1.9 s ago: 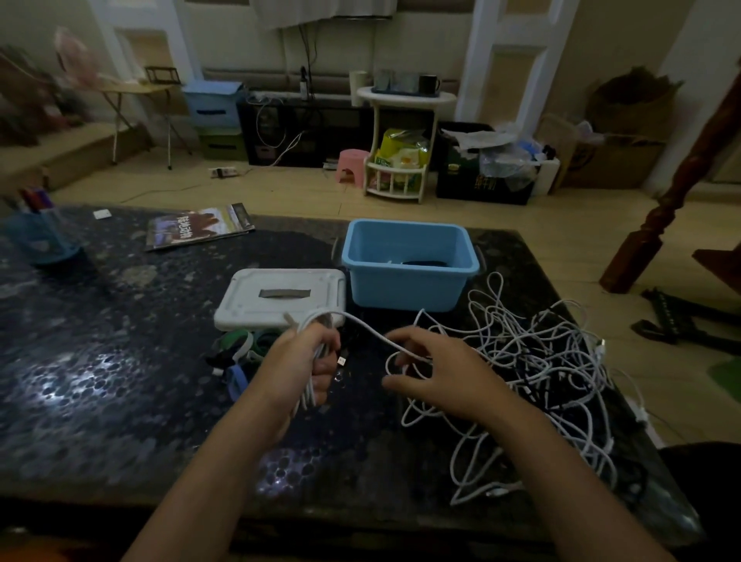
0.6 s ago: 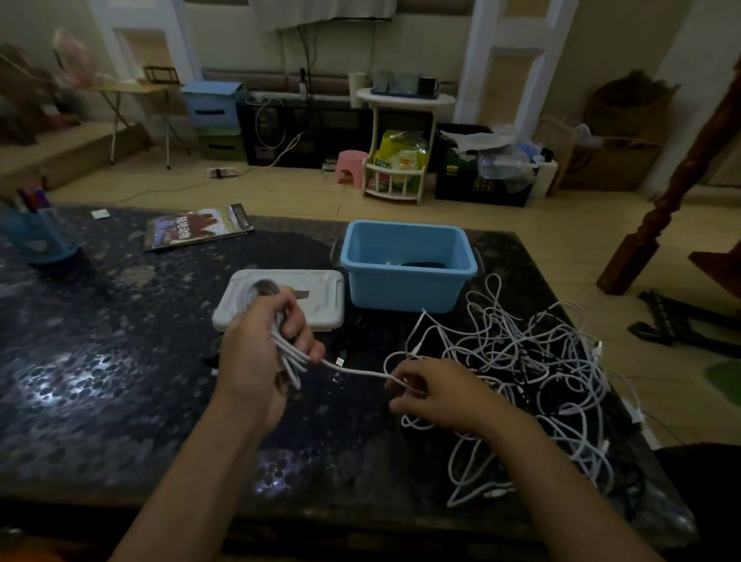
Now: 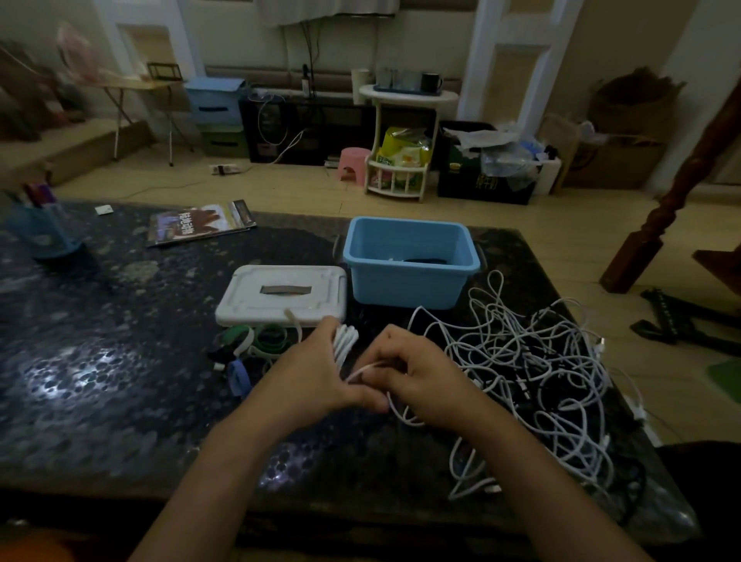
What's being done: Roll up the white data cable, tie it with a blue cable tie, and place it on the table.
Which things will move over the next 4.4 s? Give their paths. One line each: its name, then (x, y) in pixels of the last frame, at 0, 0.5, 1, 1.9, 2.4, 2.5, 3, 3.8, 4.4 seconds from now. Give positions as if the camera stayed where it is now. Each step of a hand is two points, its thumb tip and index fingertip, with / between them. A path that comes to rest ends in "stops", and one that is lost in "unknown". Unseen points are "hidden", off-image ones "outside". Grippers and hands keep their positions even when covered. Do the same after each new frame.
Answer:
white data cable: (343, 348) (344, 339) (289, 340) (314, 341) (314, 338) (296, 330) (326, 331) (348, 330) (345, 349)
left hand: (396, 398)/(348, 349) (353, 352)/(371, 347) (312, 332)/(336, 319) (332, 304)/(356, 321) (328, 316)/(334, 305) (313, 304)/(314, 293) (387, 373)/(335, 324) (361, 342)/(379, 337) (364, 355)/(364, 330)
right hand: (363, 374)/(353, 373) (370, 357)/(380, 368) (366, 363)/(375, 309) (356, 339)/(359, 356) (339, 366)/(344, 376) (346, 370)/(350, 383) (354, 350)/(347, 355) (362, 328)/(369, 316) (361, 352)/(347, 330)

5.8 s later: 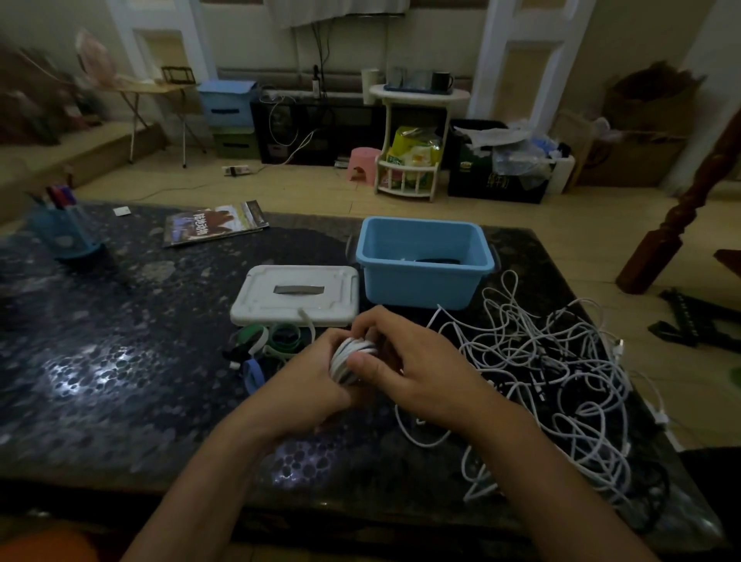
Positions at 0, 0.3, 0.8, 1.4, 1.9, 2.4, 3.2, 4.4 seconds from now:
white data cable: (348, 358) (345, 369) (268, 395) (178, 365) (173, 358) (290, 324) (421, 362) (400, 327)
blue cable tie: (252, 374) (252, 374) (252, 374) (245, 373) (217, 366) (344, 323) (445, 348) (424, 309)
left hand: (377, 389)/(372, 341) (365, 390)/(360, 349) (276, 388)/(268, 366) (196, 365)/(171, 390) (198, 354)/(191, 368) (324, 324)/(317, 332) (436, 372)/(429, 373) (395, 331)/(423, 323)
right hand: (349, 354)/(346, 336) (340, 346)/(355, 358) (258, 354)/(283, 397) (242, 377)/(253, 371) (224, 368)/(224, 359) (342, 343)/(331, 322) (420, 342)/(433, 374) (420, 325)/(402, 317)

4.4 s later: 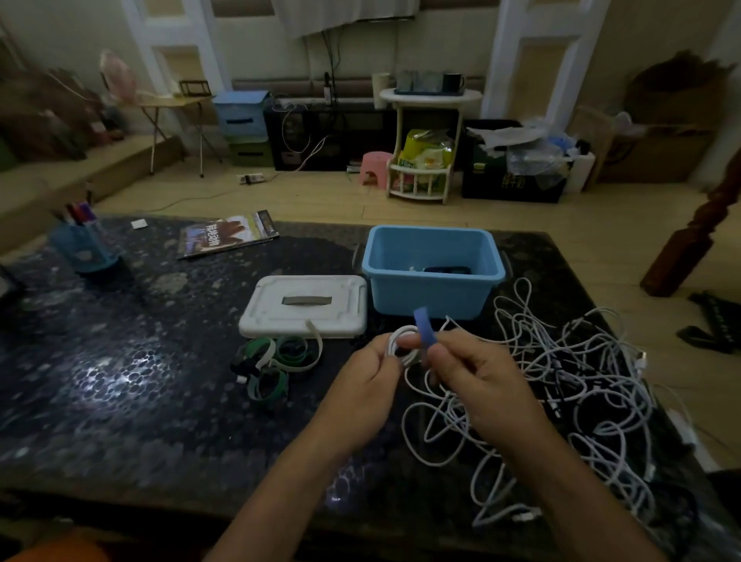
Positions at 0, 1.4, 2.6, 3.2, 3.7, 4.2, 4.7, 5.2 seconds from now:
white data cable: (402, 345) (412, 348) (430, 393) (423, 411) (416, 412) (411, 410) (419, 414) (417, 419)
blue cable tie: (425, 328) (382, 345) (423, 378) (427, 391) (422, 395) (415, 397) (420, 399) (419, 405)
left hand: (398, 349)/(427, 340) (395, 333)/(402, 350) (427, 370)/(420, 383) (431, 381)/(430, 394) (429, 386)/(432, 397) (424, 382)/(426, 397) (428, 384)/(425, 397) (427, 390)/(426, 404)
right hand: (422, 344)/(402, 336) (405, 380)/(409, 383) (433, 354)/(428, 335) (436, 358)/(429, 356) (432, 357)/(425, 359) (424, 365)/(419, 366) (431, 371)/(426, 368) (431, 382)/(425, 376)

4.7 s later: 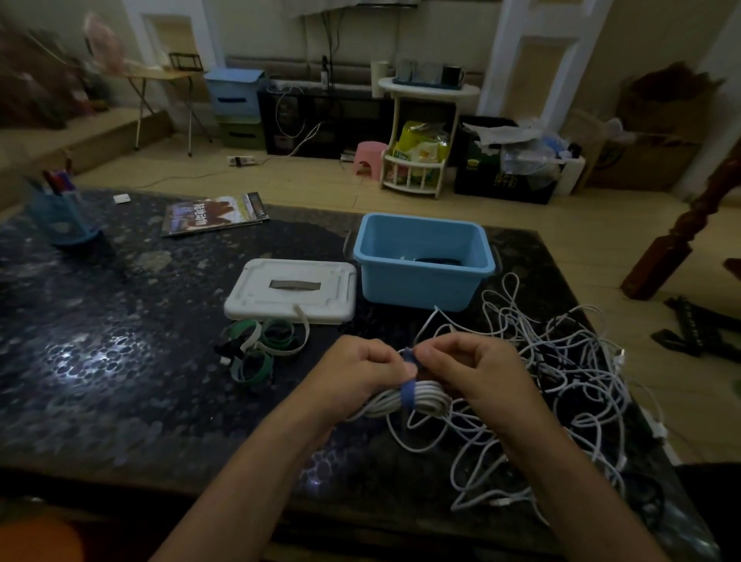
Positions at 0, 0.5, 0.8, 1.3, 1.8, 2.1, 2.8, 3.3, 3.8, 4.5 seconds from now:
white data cable: (405, 399) (404, 403) (405, 404) (413, 406) (424, 397) (422, 392) (437, 411) (425, 398) (417, 404) (393, 357)
blue cable tie: (408, 384) (406, 389) (407, 391) (412, 398) (421, 391) (421, 387) (432, 405) (427, 368) (423, 376) (392, 324)
left hand: (415, 369)/(413, 382) (414, 375)/(413, 389) (414, 374)/(410, 387) (431, 385)/(414, 388) (424, 367)/(417, 365) (424, 365)/(421, 359) (437, 402)/(432, 396) (437, 371)/(434, 370) (431, 379)/(418, 383) (401, 341)/(397, 341)
right hand: (419, 357)/(415, 354) (418, 367)/(413, 361) (421, 355)/(414, 361) (420, 373)/(419, 359) (418, 361)/(418, 343) (417, 353)/(417, 338) (425, 350)/(429, 331) (422, 327)/(430, 317) (418, 335)/(426, 323) (407, 339)/(391, 351)

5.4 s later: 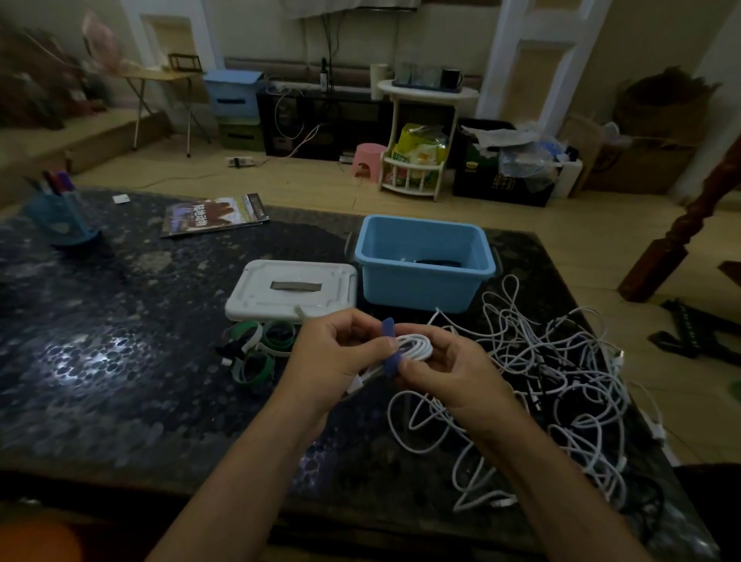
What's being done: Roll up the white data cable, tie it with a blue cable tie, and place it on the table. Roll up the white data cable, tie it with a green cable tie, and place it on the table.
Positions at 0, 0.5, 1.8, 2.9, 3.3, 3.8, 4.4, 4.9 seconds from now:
white data cable: (396, 353) (389, 361) (403, 362) (393, 321) (385, 327) stops
blue cable tie: (390, 351) (385, 358) (406, 364) (386, 323) stops
white data cable: hidden hidden hidden hidden hidden (424, 391) (421, 378) (430, 356)
left hand: (396, 345)/(391, 337) (385, 344)/(379, 320) (400, 346)/(411, 364) (392, 329)/(375, 316) (412, 357)/(413, 349) (387, 398)/(394, 386) (380, 366)/(388, 355) (413, 355)/(407, 358)
right hand: (399, 367)/(395, 332) (397, 380)/(391, 328) (404, 371)/(409, 297) (465, 350)/(455, 318) (473, 366)/(465, 354) (431, 349)/(439, 353) (429, 349)/(427, 336) (456, 306)/(459, 302)

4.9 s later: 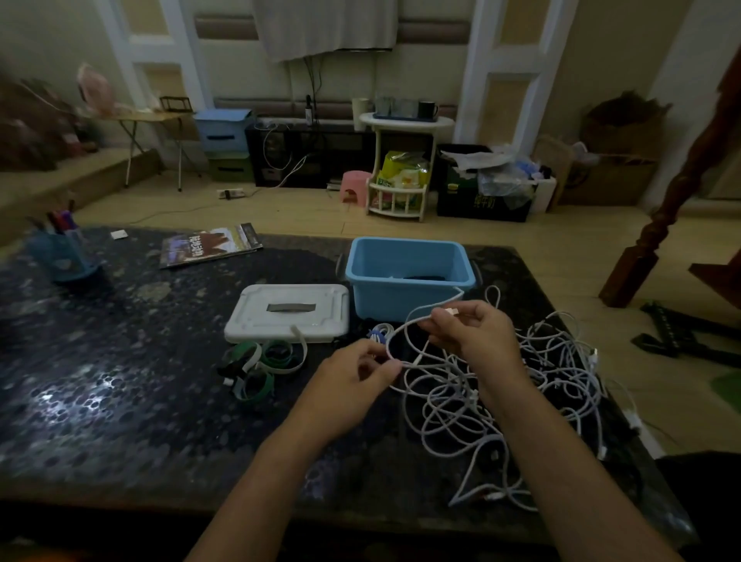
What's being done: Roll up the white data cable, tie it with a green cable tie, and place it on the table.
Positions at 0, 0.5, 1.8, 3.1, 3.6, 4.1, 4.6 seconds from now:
white data cable: (417, 359) (364, 325) (357, 352) (359, 343) (322, 330) (322, 402) (384, 388)
left hand: (401, 359)/(396, 363) (357, 294)/(364, 310) (339, 322)/(362, 330) (390, 329)/(368, 373) (288, 285)/(334, 326) (310, 287)/(328, 328) (381, 333)/(393, 409)
right hand: (437, 313)/(441, 309) (374, 332)/(370, 328) (382, 332)/(384, 345) (383, 356)/(383, 362) (390, 378)/(391, 387) (372, 382)/(374, 379) (419, 326)/(429, 342)

